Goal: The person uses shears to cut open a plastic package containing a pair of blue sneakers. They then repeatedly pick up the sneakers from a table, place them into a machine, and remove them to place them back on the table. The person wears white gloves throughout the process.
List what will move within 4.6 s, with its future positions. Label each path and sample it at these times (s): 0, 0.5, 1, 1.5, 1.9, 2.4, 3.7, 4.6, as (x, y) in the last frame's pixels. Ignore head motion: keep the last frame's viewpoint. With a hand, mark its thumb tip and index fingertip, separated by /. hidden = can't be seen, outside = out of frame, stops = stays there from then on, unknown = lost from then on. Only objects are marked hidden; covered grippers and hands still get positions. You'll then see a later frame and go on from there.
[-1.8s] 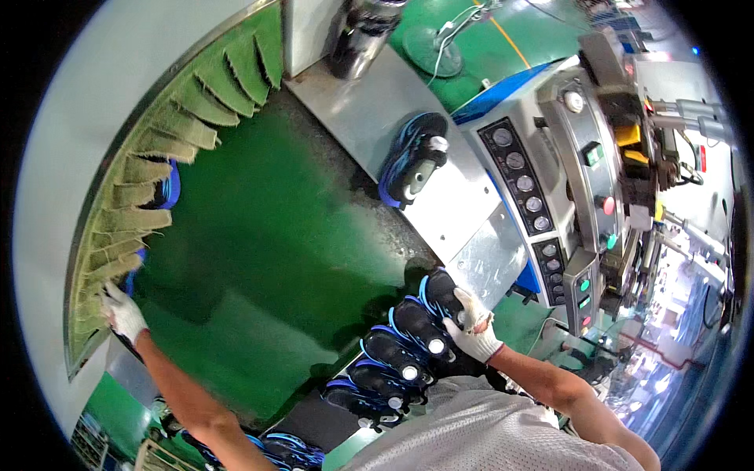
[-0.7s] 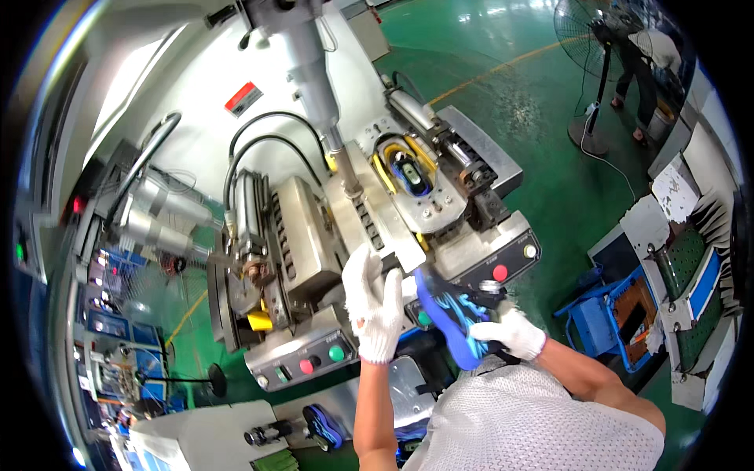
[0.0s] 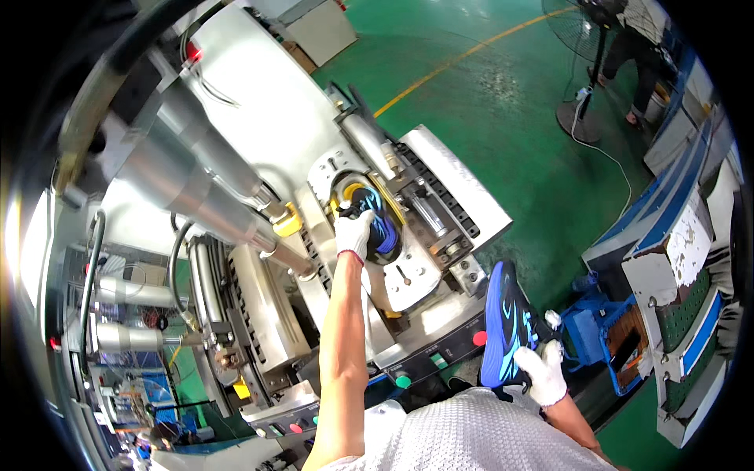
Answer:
black and blue sneaker: (512, 327) (387, 207) (387, 184) hidden hidden hidden hidden hidden
black and blue sneaker: (372, 221) (383, 400) (386, 447) (392, 442) (387, 436) (436, 425) (711, 362) hidden
black and blue sneaker: (390, 470) (390, 470) (390, 470) (390, 470) (384, 463) (410, 430) (705, 294) hidden
left hand: (370, 216)/(355, 219) (384, 421)/(370, 403) (401, 438)/(391, 449) (423, 467)/(411, 469) (413, 451)/(397, 462) (432, 441)/(422, 439) (522, 387)/(518, 383) outside
right hand: (516, 355)/(516, 334) (374, 210)/(387, 197) (363, 214)/(378, 200) (417, 376)/(383, 362) (414, 442)/(399, 421) (436, 438)/(462, 415) (593, 353)/(596, 333) (535, 361)/(535, 351)

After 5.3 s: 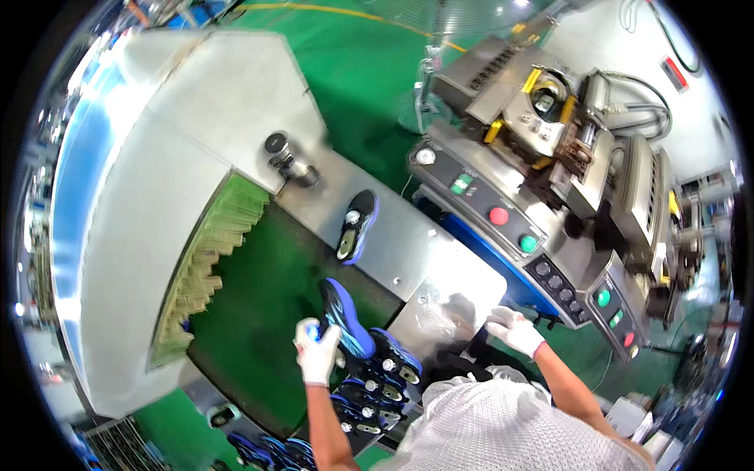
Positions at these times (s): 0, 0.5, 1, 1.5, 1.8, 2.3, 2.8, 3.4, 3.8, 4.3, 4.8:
black and blue sneaker: (345, 318) (530, 271) (639, 277) (615, 246) (565, 110) (546, 112) (533, 105) (540, 92) hidden hidden hidden
black and blue sneaker: (544, 100) (544, 100) (541, 90) (562, 94) (494, 184) (416, 287) (404, 285) (378, 232) (379, 243) stops
black and blue sneaker: hidden hidden hidden hidden hidden hidden (188, 328) (188, 328) (188, 328) (218, 330) (254, 330)
left hand: (332, 332)/(312, 326) (514, 216)/(511, 181) (531, 102)/(526, 77) (551, 92)/(537, 66) (483, 198)/(470, 169) (421, 313)/(398, 302) (417, 305)/(390, 292) (389, 251)/(368, 237) (229, 319)/(220, 315) (191, 329)/(185, 329) (246, 341)/(241, 336)
right hand: (488, 328)/(490, 312) (557, 284)/(536, 275) (654, 300)/(631, 265) (616, 272)/(614, 260) (573, 114)/(568, 110) (526, 102)/(526, 105) (530, 86)/(530, 88) (515, 244)/(526, 210) (539, 286)/(548, 249) (576, 362)/(592, 341) (521, 350)/(536, 331)

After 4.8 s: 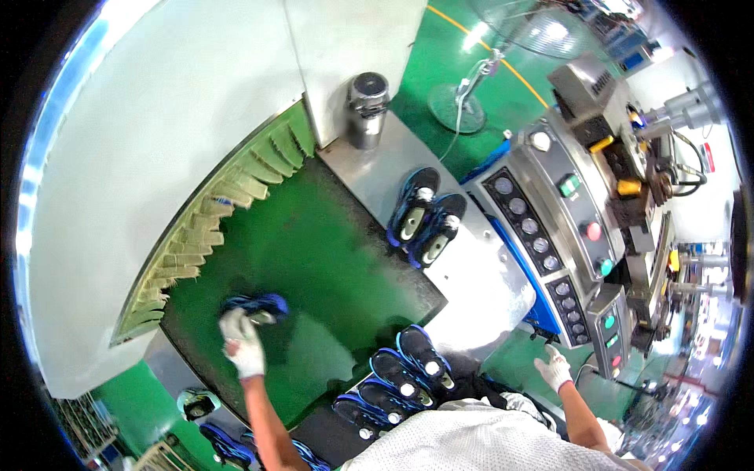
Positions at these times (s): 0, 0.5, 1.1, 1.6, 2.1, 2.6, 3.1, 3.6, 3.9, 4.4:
black and blue sneaker: (665, 278) (665, 278) (665, 278) (665, 278) (665, 278) (639, 260) (632, 303) (519, 322) (445, 326) (474, 316)
black and blue sneaker: (256, 309) (453, 328) (635, 327) (653, 342) (637, 359) (619, 377) (658, 278) (639, 254) (641, 267) (659, 275)
left hand: (243, 321)/(237, 313) (430, 319)/(427, 311) (636, 288)/(632, 289) (654, 321)/(654, 317) (666, 304)/(670, 291) (644, 258)/(640, 242) (623, 305)/(622, 284) (490, 301)/(471, 294) (452, 328)/(429, 341) (473, 343)/(452, 330)
right hand: (536, 361)/(548, 345) (512, 371)/(519, 330) (632, 346)/(634, 323) (644, 361)/(650, 336) (633, 372)/(624, 364) (614, 387)/(607, 382) (660, 283)/(651, 285) (634, 251)/(632, 253) (640, 260)/(635, 264) (572, 312)/(593, 285)

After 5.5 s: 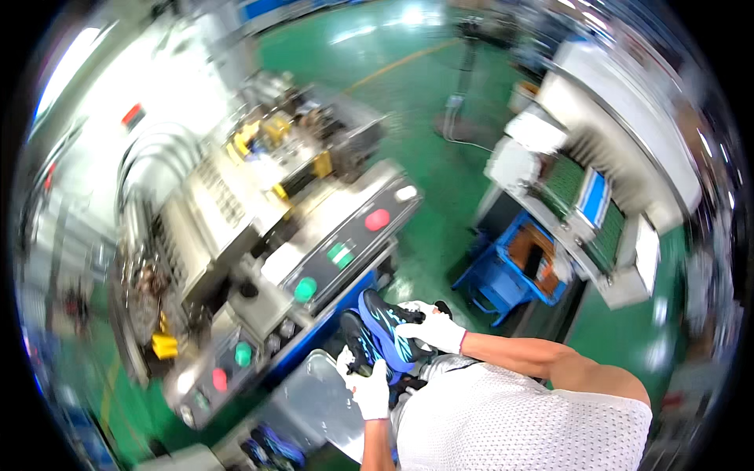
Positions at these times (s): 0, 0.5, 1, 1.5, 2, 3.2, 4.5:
black and blue sneaker: (392, 329) (612, 230) (620, 196) hidden hidden hidden hidden
black and blue sneaker: (359, 341) (562, 183) (576, 170) hidden hidden hidden hidden
black and blue sneaker: hidden hidden hidden hidden (158, 276) (158, 276) (169, 339)
black and blue sneaker: outside outside outside outside outside (278, 443) (191, 264)
left hand: (390, 355)/(357, 343) (556, 204)/(548, 172) (565, 199)/(558, 187) (314, 460)/(311, 463) outside (267, 458)/(253, 439) (165, 349)/(149, 354)
right hand: (408, 322)/(410, 302) (609, 241)/(623, 237) (608, 197)/(620, 195) (435, 279)/(428, 267) (424, 296)/(419, 282) (291, 411)/(297, 435) (210, 265)/(212, 263)

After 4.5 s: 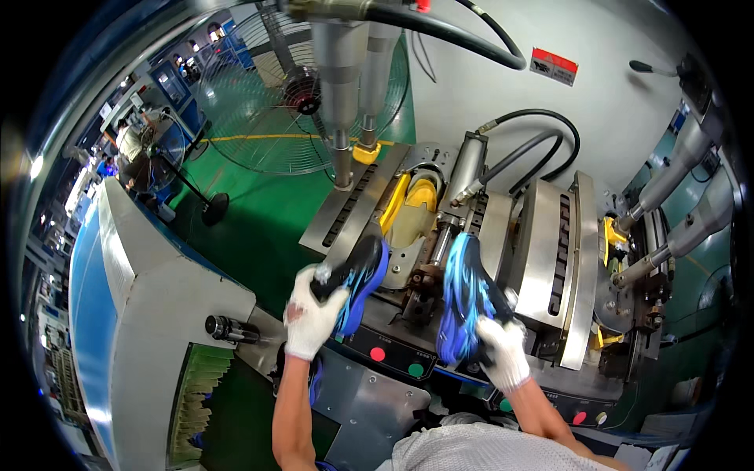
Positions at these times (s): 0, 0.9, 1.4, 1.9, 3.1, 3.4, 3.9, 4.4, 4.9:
black and blue sneaker: (356, 283) (358, 401) (334, 373) (323, 386) stops
black and blue sneaker: hidden hidden hidden hidden hidden (591, 279) (591, 279) (565, 272) (485, 390)
black and blue sneaker: (469, 299) (441, 193) (394, 227) hidden hidden hidden hidden hidden hidden
black and blue sneaker: (198, 438) (198, 438) (198, 438) (198, 438) (296, 452) (393, 434) (575, 429) (585, 435) (592, 281)
left hand: (345, 291)/(322, 268) (368, 425)/(347, 416) (345, 393)/(327, 382) (245, 432)/(237, 427) (295, 457)/(291, 454) (424, 462)/(422, 450) (581, 322)/(573, 290) (576, 267)/(562, 259) (475, 413)/(448, 385)
right hand: (480, 322)/(477, 310) (421, 190)/(425, 193) (427, 360)/(418, 329) (450, 404)/(442, 372) outside/(370, 443) (405, 468)/(412, 443) (571, 448)/(571, 431) (579, 456)/(578, 440) (602, 281)/(601, 279)

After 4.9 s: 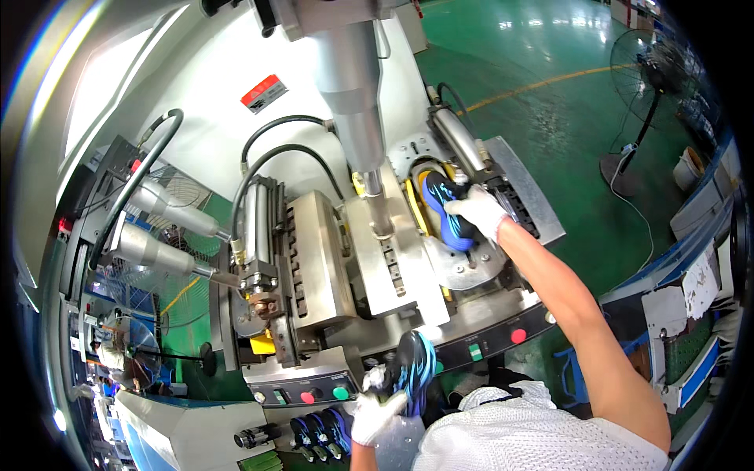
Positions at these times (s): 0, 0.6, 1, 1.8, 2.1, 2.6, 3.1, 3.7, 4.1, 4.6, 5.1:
black and blue sneaker: hidden hidden hidden outside (420, 447) (567, 410) (700, 333) hidden hidden hidden hidden
black and blue sneaker: (411, 372) (402, 466) (405, 468) (403, 452) (443, 433) (601, 425) (691, 395) (699, 347) hidden hidden hidden
left hand: (410, 396)/(387, 384) (404, 459)/outside (415, 465)/(420, 466) outside (430, 460)/(411, 456) (553, 442)/(543, 413) (694, 353)/(697, 325) (374, 458)/(374, 459) outside outside outside
right hand: (450, 205)/(459, 198) (431, 239)/(444, 207) (432, 366)/(425, 349) (413, 462)/(423, 447) (440, 446)/(464, 428) (598, 444)/(599, 432) (694, 392)/(699, 401) (546, 392)/(548, 370) (531, 395)/(536, 376) (531, 423)/(544, 405) (426, 446)/(429, 430)

